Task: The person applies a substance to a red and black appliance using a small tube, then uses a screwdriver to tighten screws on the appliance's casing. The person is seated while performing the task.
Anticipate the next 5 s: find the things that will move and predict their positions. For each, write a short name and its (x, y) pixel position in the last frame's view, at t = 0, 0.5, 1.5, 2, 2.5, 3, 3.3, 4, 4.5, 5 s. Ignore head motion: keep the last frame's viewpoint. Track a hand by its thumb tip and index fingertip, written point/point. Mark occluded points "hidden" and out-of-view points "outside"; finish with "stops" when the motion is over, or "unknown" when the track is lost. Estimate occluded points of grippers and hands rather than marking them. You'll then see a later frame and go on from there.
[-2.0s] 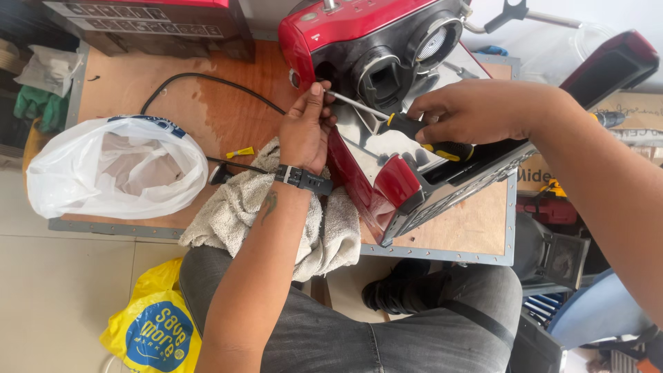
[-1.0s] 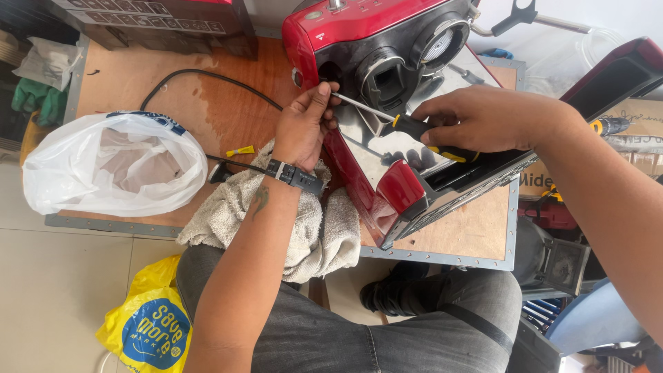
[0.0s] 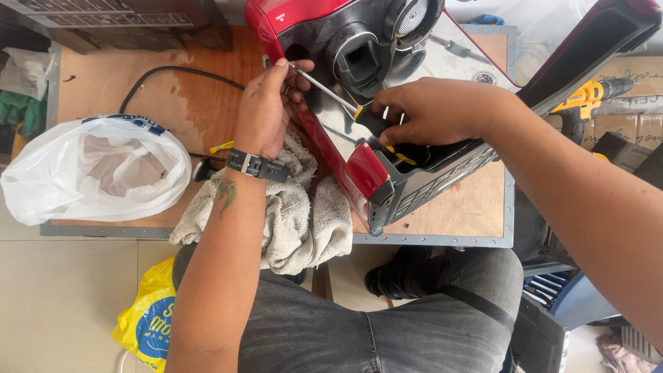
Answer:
left hand: (281, 63)/(307, 68) (283, 63)/(306, 68) (281, 59)/(307, 61) (290, 59)/(312, 54) (278, 54)/(310, 57) (279, 61)/(306, 62) (282, 64)/(309, 65) (268, 55)/(301, 55) (248, 51)/(300, 51) (250, 59)/(295, 58)
right hand: (378, 142)/(376, 117) (378, 143)/(376, 117) (384, 138)/(373, 113) (380, 143)/(378, 114) (382, 141)/(378, 114) (385, 139)/(376, 108) (386, 137)/(375, 106) (381, 133)/(375, 99) stops

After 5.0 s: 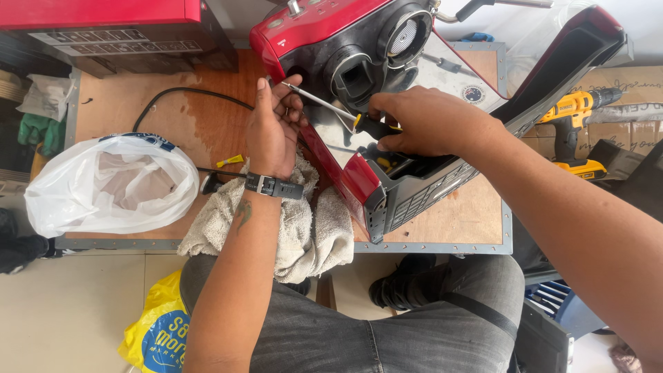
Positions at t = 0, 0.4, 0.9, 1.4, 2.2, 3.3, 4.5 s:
black and yellow screwdriver: (367, 125) (371, 124) (364, 123) (355, 125) (348, 128) (347, 128) (334, 122)
left hand: (259, 81)/(300, 80) (286, 93)/(307, 93) (304, 93)/(315, 93) (314, 96)/(318, 92) (312, 95)/(317, 94) (311, 97)/(316, 97) (306, 94)/(313, 100)
right hand: (380, 147)/(377, 115) (381, 149)/(380, 115) (375, 149)/(376, 117) (364, 154)/(369, 123) (353, 154)/(361, 127) (351, 155)/(359, 127) (339, 140)/(357, 132)

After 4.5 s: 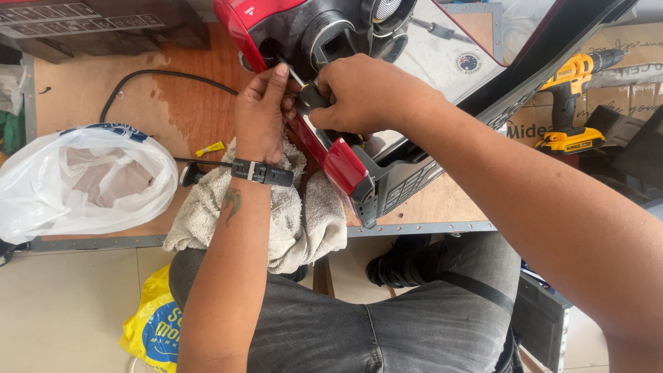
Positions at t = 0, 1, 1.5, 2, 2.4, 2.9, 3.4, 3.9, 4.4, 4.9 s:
right hand: (318, 120)/(338, 109) (327, 99)/(335, 110) (324, 126)/(337, 113) (325, 131)/(334, 110) (318, 124)/(331, 118) (324, 122)/(325, 120) (331, 157)/(351, 129) (339, 147)/(343, 137) (341, 159)/(349, 118) (333, 146)/(344, 131)

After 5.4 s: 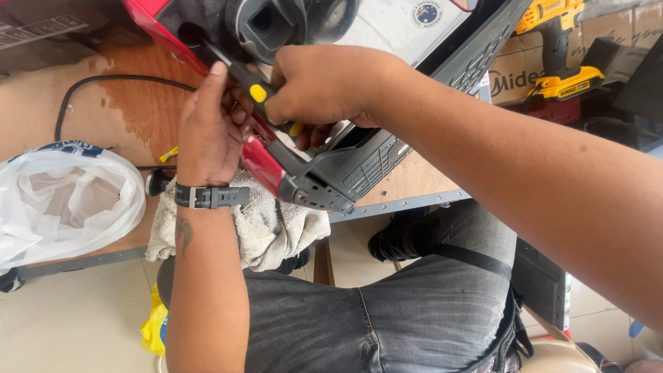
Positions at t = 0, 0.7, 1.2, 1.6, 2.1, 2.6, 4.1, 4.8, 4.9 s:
black and yellow screwdriver: (250, 85) (257, 75) (258, 81) (256, 76) (256, 86) (270, 87) (272, 88) (276, 90) (273, 94)
red and black espresso machine: (329, 47) (329, 47) (329, 47) (329, 47) (321, 70) (318, 65) (301, 62) (335, 64) (333, 61)
left hand: (216, 66)/(246, 74) (226, 51)/(251, 73) (224, 51)/(260, 68) (220, 57)/(254, 60) (221, 66)/outside (220, 60)/outside (228, 68)/outside (231, 64)/outside (228, 60)/outside
right hand: (273, 114)/(281, 112) (267, 107)/(285, 102) (257, 124)/(294, 94) (266, 112)/(291, 103) (258, 105)/(279, 101) (277, 134)/(308, 95) (263, 108)/(292, 102) (293, 142)/(312, 87) (288, 142)/(308, 91)

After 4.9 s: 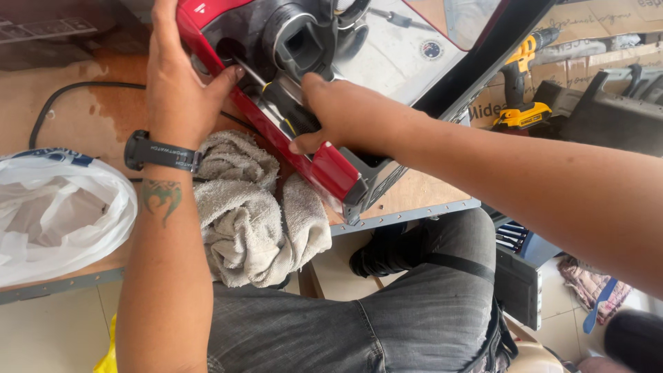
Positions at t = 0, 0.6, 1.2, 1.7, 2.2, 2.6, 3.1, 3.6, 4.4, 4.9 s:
left hand: (235, 70)/outside (240, 69)/(175, 2) (236, 72)/(176, 5) (243, 76)/outside (240, 79)/(178, 6) (236, 77)/(176, 6) (237, 75)/(168, 6) (239, 74)/(163, 4) (239, 71)/(162, 6) (234, 67)/outside
right hand: (299, 148)/(316, 101) (302, 146)/(305, 99) (296, 137)/(310, 92) (296, 155)/(319, 96) (291, 147)/(310, 93) (294, 152)/(314, 101) (287, 143)/(314, 99) (306, 145)/(321, 102) (297, 144)/(310, 95) (281, 129)/(299, 116)

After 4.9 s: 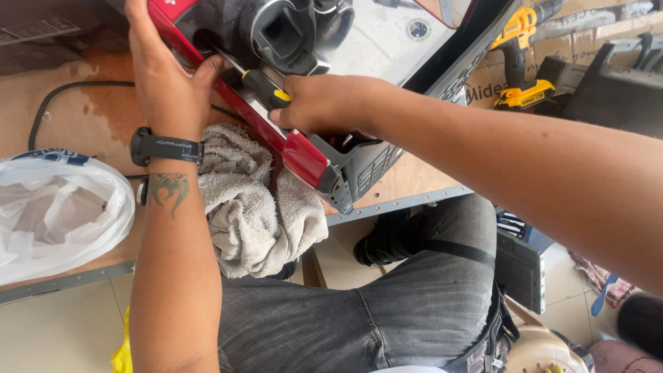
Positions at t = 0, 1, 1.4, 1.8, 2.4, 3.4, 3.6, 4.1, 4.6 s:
black and yellow screwdriver: (263, 88) (267, 85) (264, 85) (265, 85) (266, 89) (262, 86) (263, 84) (280, 94) (267, 86)
left hand: (223, 58)/outside (220, 54)/outside (223, 55)/outside (224, 52)/outside (223, 55)/outside (222, 84)/(243, 97) (248, 88)/(261, 116) (264, 79)/(275, 86) (249, 87)/(281, 79)
right hand: (273, 120)/(292, 107) (287, 127)/(301, 79) (284, 117)/(294, 105) (283, 130)/(307, 93) (294, 127)/(310, 103) (290, 121)/(310, 94) (291, 121)/(311, 96) (294, 100)/(307, 115) (291, 122)/(290, 92)

